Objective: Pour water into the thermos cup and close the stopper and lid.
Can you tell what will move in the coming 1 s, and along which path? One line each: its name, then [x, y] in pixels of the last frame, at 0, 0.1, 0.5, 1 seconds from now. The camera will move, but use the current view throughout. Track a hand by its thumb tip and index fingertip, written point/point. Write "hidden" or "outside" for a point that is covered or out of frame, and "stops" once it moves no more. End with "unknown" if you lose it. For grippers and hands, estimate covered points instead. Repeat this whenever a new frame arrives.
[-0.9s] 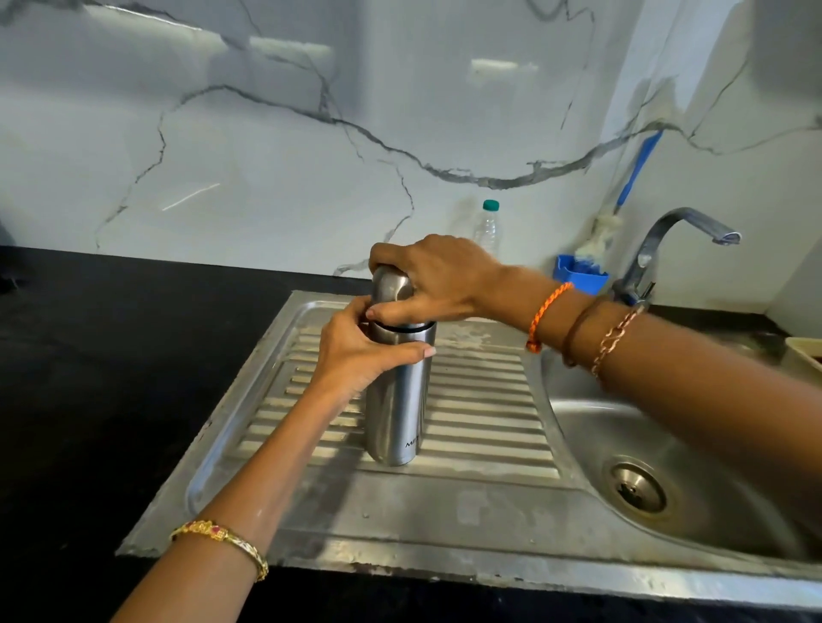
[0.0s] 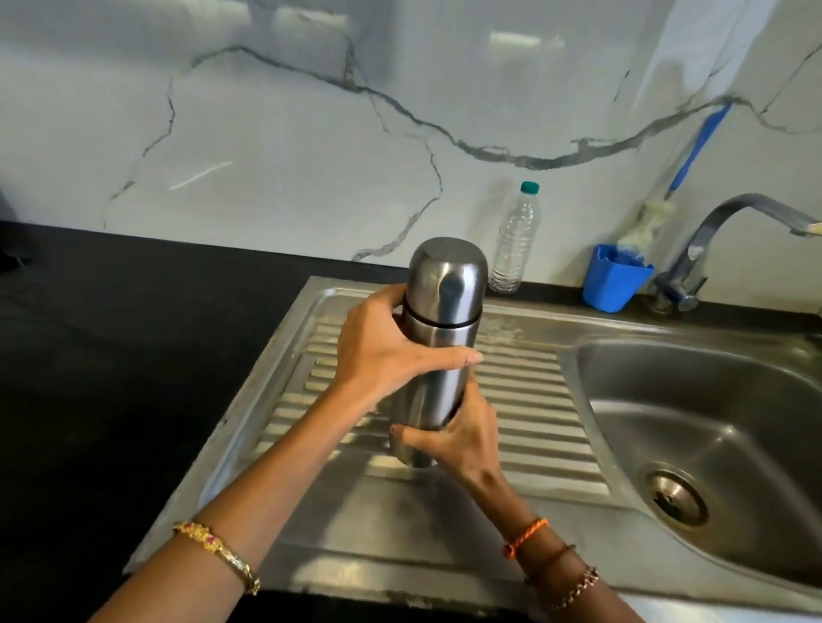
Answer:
stainless steel thermos with lid: [434, 353] [429, 337] [406, 296] [405, 295]
left hand: [476, 353]/[432, 298] [469, 333]/[427, 281] [439, 287]/[404, 252] [438, 291]/[399, 258]
right hand: [393, 426]/[436, 368] [386, 406]/[427, 354] [372, 358]/[411, 322] [375, 375]/[407, 341]

